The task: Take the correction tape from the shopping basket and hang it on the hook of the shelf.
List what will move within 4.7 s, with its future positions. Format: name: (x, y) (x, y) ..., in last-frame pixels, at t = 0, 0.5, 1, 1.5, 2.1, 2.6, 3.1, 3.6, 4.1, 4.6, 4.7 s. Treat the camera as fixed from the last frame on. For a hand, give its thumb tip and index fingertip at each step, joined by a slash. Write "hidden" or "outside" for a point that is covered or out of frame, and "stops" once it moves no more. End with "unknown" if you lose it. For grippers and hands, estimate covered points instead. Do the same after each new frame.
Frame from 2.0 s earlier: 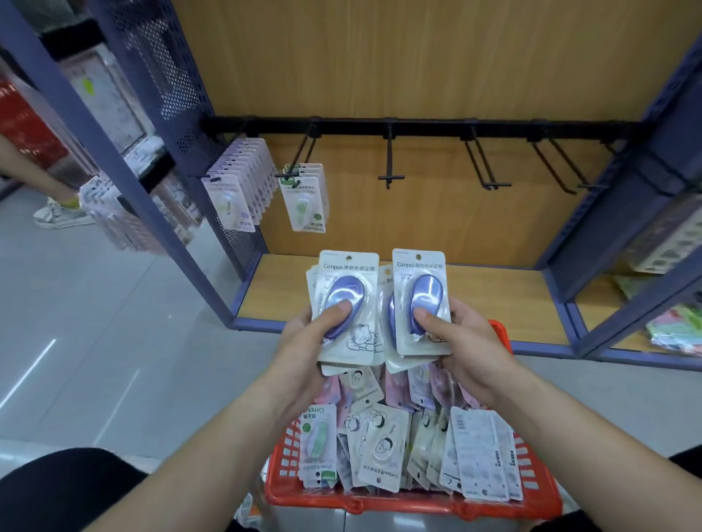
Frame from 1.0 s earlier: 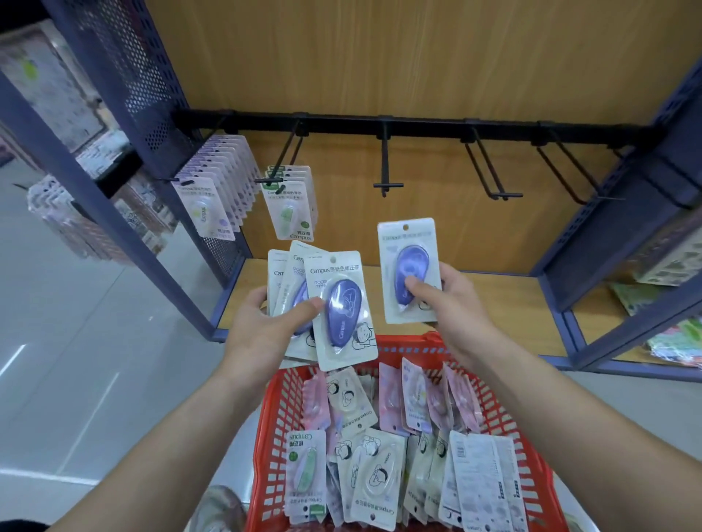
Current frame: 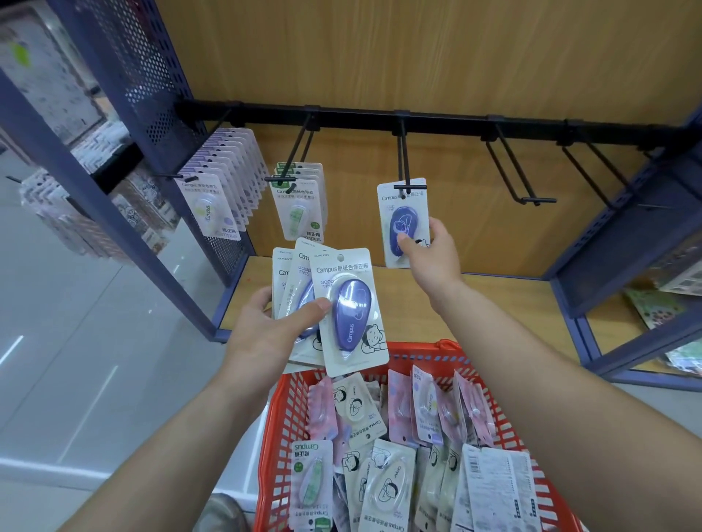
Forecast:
purple correction tape pack: (349, 313) (375, 291) (407, 236) (404, 199) (404, 199) hidden hidden hidden hidden hidden hidden
purple correction tape pack: (303, 297) (319, 298) (329, 295) (337, 291) (410, 271) (404, 233) (401, 213) hidden hidden hidden hidden
purple correction tape pack: (280, 289) (286, 283) (293, 278) (303, 275) (360, 282) (333, 258) (350, 255) (400, 241) (409, 230) stops
purple correction tape pack: hidden hidden hidden hidden hidden hidden (323, 220) (342, 236) (364, 240) (379, 229) (382, 229)
left hand: (327, 300)/(309, 286) (338, 294)/(316, 282) (343, 293)/(321, 279) (351, 287)/(329, 275) (379, 252)/(384, 260) (337, 238)/(334, 240) (354, 239)/(347, 234) (346, 233)/(348, 224) (366, 243)/(355, 225) (381, 230)/(375, 208) (383, 228)/(382, 208)
right hand: (396, 231)/(409, 215) (379, 299)/(384, 286) (407, 242)/(418, 230) (406, 245)/(413, 245) (415, 278)/(425, 286) (414, 243)/(415, 235) (413, 229)/(436, 223) (405, 237)/(411, 232) (414, 219)/(421, 213) (428, 251)/(441, 245) (425, 261)/(438, 250)

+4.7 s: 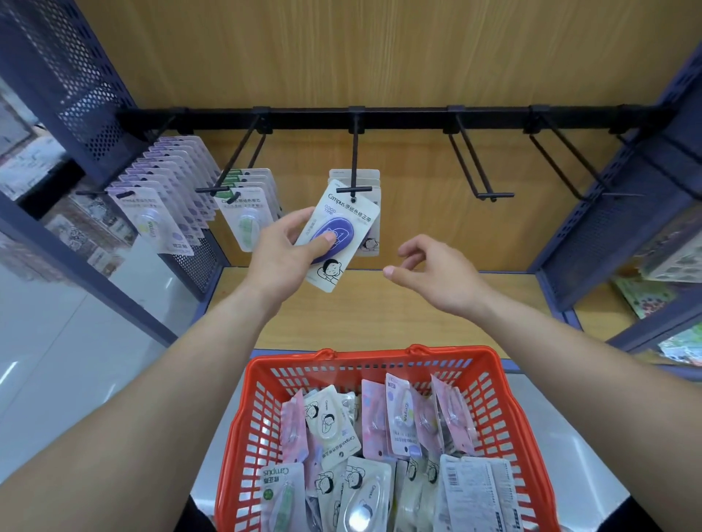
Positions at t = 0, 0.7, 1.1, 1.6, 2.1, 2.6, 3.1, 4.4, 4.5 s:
purple correction tape pack: (337, 235) (355, 222) stops
pink correction tape pack: hidden hidden hidden hidden hidden hidden hidden (506, 422) (489, 424)
pink correction tape pack: (375, 418) (375, 418) (375, 418) (375, 402) (384, 411) (397, 416) (377, 444) (407, 408) (388, 414)
pink correction tape pack: hidden hidden hidden hidden hidden (375, 400) (350, 481) (386, 468) (359, 479)
white and lavender correction tape pack: (401, 415) (401, 415) (401, 415) (401, 415) (405, 413) (418, 408) hidden hidden hidden
left hand: (333, 235)/(332, 213) (355, 296)/(326, 255) (346, 470)/(324, 431) (400, 417)/(370, 400) (397, 418)/(380, 401) (389, 424)/(374, 399) (352, 454)/(362, 415) (411, 430)/(404, 397) (400, 443)/(392, 399)
right hand: (383, 267)/(398, 254) (391, 327)/(405, 305) (441, 460)/(452, 444) (456, 433)/(460, 408) (393, 416)/(411, 395) (427, 410)/(430, 396) (364, 454)/(369, 398) (511, 411)/(520, 397) (495, 414)/(498, 388)

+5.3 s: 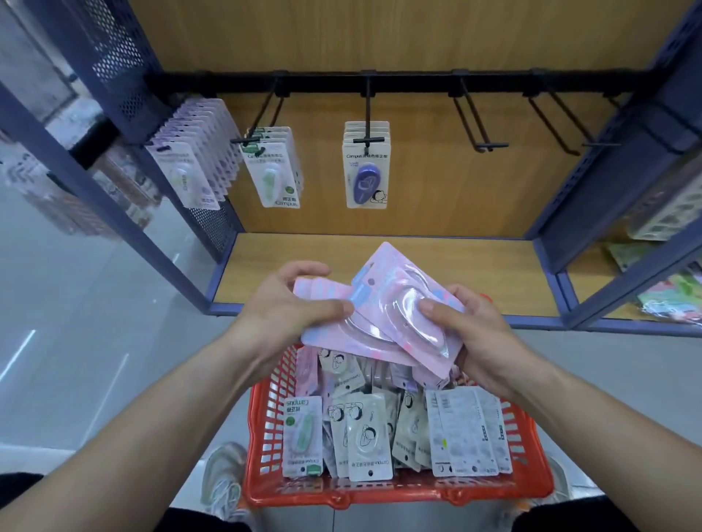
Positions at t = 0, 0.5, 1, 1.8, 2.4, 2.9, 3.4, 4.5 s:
pink correction tape pack: (410, 308) (414, 278) (411, 297) (418, 296) (493, 220) (491, 176) (496, 131) (496, 131)
pink correction tape pack: hidden hidden (405, 238) (375, 283) (412, 248) (425, 235) (430, 229) (478, 192)
pink correction tape pack: (349, 318) (350, 276) (344, 265) (346, 279) (369, 243) (382, 233) (385, 232) (413, 226)
pink correction tape pack: hidden hidden hidden (336, 325) (348, 279) (366, 265) (371, 263) (391, 261)
left hand: (349, 314)/(334, 276) (367, 262)/(342, 253) (358, 259)/(345, 249) (367, 270)/(351, 255) (387, 237)/(374, 215) (396, 227)/(387, 209) (404, 221)/(393, 206) (420, 217)/(411, 205)
right hand: (419, 307)/(427, 305) (414, 283)/(414, 290) (408, 294)/(407, 295) (423, 290)/(409, 294) (486, 230)/(486, 226) (487, 190)/(487, 185) (457, 209)/(451, 217) (480, 198)/(477, 197)

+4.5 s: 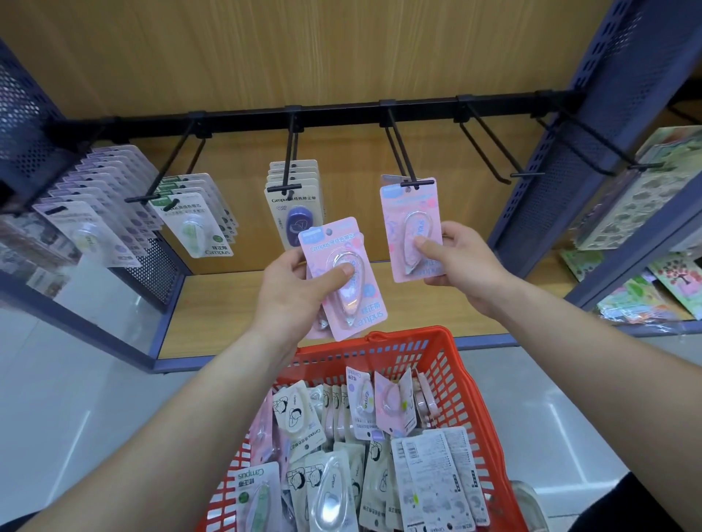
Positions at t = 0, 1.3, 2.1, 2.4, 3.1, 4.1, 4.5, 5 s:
pink correction tape pack: (412, 230) (410, 192) hidden hidden hidden hidden hidden hidden
pink correction tape pack: (343, 277) (456, 257) (447, 247) (436, 235) (412, 225) (405, 212) stops
pink correction tape pack: (319, 324) (387, 254) (398, 222) (389, 213) (385, 202) hidden hidden hidden
left hand: (350, 267)/(338, 254) (388, 255)/(378, 238) (397, 221)/(390, 203) (391, 214)/(377, 200) (339, 276)/(340, 257) (339, 346)/(332, 322) (348, 436)/(331, 412) (364, 409)/(351, 400)
right hand: (417, 235)/(415, 233) (466, 259)/(468, 259) (459, 247)/(461, 247) (447, 238)/(450, 234) (422, 229)/(424, 227) (399, 313)/(415, 303) (412, 416)/(413, 408) (380, 394)/(375, 376)

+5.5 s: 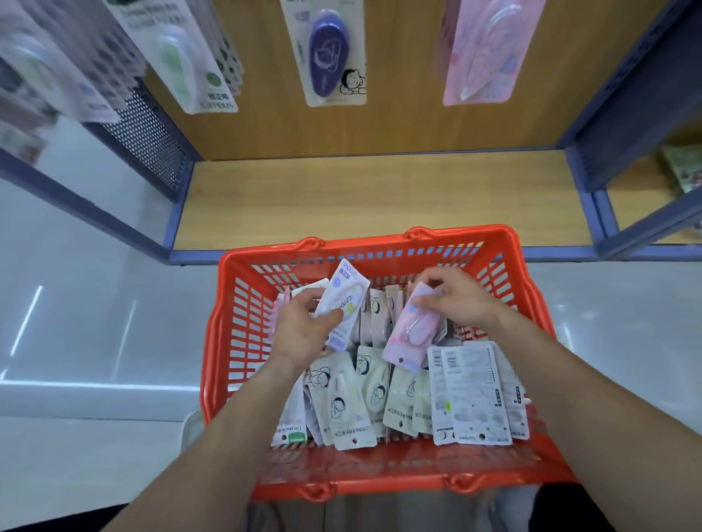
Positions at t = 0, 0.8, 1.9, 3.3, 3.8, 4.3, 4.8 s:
pink correction tape pack: (415, 327) (314, 340) (402, 318) (383, 321) (411, 305) (391, 323) (354, 338)
white and lavender correction tape pack: (342, 303) (239, 342) (373, 311) (340, 305) (374, 294) (349, 308) (324, 334)
cream cartoon correction tape packs: (310, 291) hidden (318, 313) (300, 304) (326, 316) (322, 334) (298, 290)
left hand: (338, 314)/(335, 300) (300, 362)/(286, 325) (321, 319)/(295, 304) (296, 308)/(297, 294) (326, 317)/(309, 297) (338, 317)/(317, 287) (319, 291)/(295, 276)
right hand: (413, 301)/(415, 298) (333, 295)/(335, 268) (391, 311)/(390, 298) (370, 311)/(368, 300) (402, 298)/(397, 289) (385, 313)/(374, 306) (348, 320)/(341, 313)

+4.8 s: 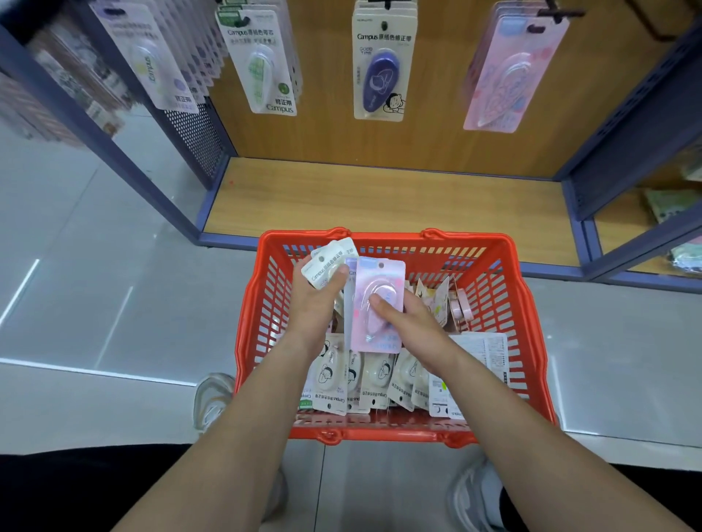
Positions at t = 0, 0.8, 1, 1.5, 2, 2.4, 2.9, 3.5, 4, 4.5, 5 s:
pink correction tape pack: (377, 305) (385, 289) (390, 278) (413, 229) (547, 119) (537, 88) (521, 96) (512, 82) stops
white and lavender correction tape pack: (351, 302) (356, 287) (360, 267) (354, 234) (404, 173) (410, 157) (405, 157) (388, 148) (406, 150) (294, 113) (141, 71)
cream cartoon correction tape packs: (330, 267) (340, 281) (341, 267) (309, 209) (356, 142) (361, 130) (355, 133) (337, 132) (334, 159) (168, 158) (25, 139)
left hand: (348, 268)/(326, 256) (352, 267)/(342, 262) (365, 268)/(344, 252) (335, 216)/(314, 194) (383, 152)/(367, 124) (390, 136)/(372, 111) (385, 137)/(366, 114) (365, 126)/(342, 113) (344, 142)/(323, 130) (173, 144)/(160, 127) (15, 122)/outside
right hand: (371, 293)/(364, 289) (379, 282)/(372, 281) (387, 270)/(379, 270) (413, 227)/(409, 217) (552, 110)/(569, 88) (544, 79)/(558, 56) (536, 84)/(545, 67) (427, 123)/(418, 140) (407, 157)/(408, 144) (296, 118)/(299, 104) (138, 74)/(144, 58)

